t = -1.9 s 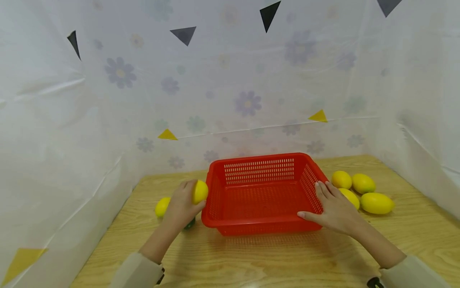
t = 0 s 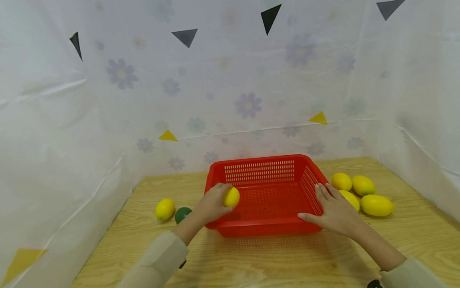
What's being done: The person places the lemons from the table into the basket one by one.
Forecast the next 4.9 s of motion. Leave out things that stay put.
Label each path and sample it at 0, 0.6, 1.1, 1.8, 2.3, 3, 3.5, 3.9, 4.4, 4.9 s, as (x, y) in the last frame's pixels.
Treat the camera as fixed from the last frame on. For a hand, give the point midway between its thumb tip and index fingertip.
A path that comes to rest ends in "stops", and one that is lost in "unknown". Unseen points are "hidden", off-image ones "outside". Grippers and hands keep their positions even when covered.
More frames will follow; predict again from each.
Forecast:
yellow lemon: (231, 198) (236, 204) (236, 210) (233, 215) stops
left hand: (236, 198) (242, 204) (242, 211) (239, 198) (226, 191) (204, 192) (195, 202) (192, 211) (193, 216) (193, 216)

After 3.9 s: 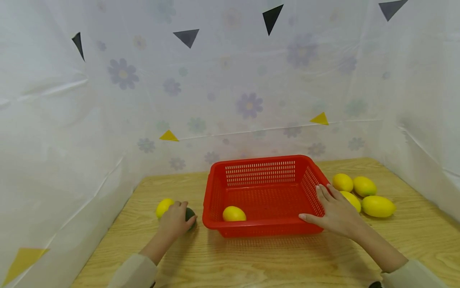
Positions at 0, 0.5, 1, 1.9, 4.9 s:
dark green lime: (187, 218) (187, 218) (187, 217) (187, 216) (191, 184)
left hand: (193, 211) (193, 216) (194, 216) (193, 214) (197, 183)

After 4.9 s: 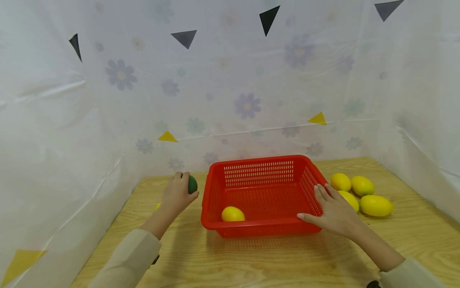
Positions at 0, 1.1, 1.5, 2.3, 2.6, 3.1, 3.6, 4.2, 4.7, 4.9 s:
dark green lime: (190, 185) (207, 178) (214, 178) (226, 185) (229, 188) (229, 192) (228, 194) (231, 198) stops
left hand: (195, 184) (214, 177) (221, 177) (234, 185) (237, 190) (236, 195) (235, 196) (232, 192) (223, 187) (219, 185)

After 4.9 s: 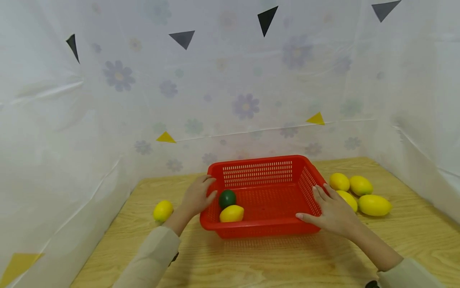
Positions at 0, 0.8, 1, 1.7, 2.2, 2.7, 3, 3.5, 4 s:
left hand: (218, 186) (201, 188) (197, 190) (187, 198) (179, 202) (171, 207) (169, 209) stops

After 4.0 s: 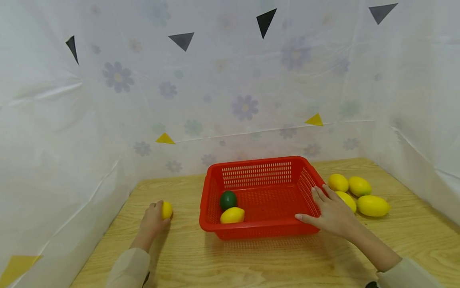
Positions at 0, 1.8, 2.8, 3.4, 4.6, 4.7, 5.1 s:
yellow lemon: (165, 210) (178, 194) (187, 182) (192, 176) (208, 172) (210, 172) (215, 171)
left hand: (166, 212) (180, 194) (190, 183) (195, 176) (212, 172) (213, 172) (219, 171)

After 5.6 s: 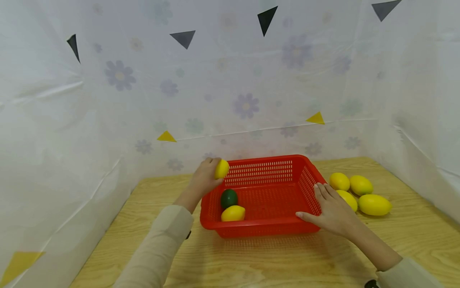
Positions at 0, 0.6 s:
yellow lemon: (221, 170) (231, 174)
left hand: (224, 169) (236, 174)

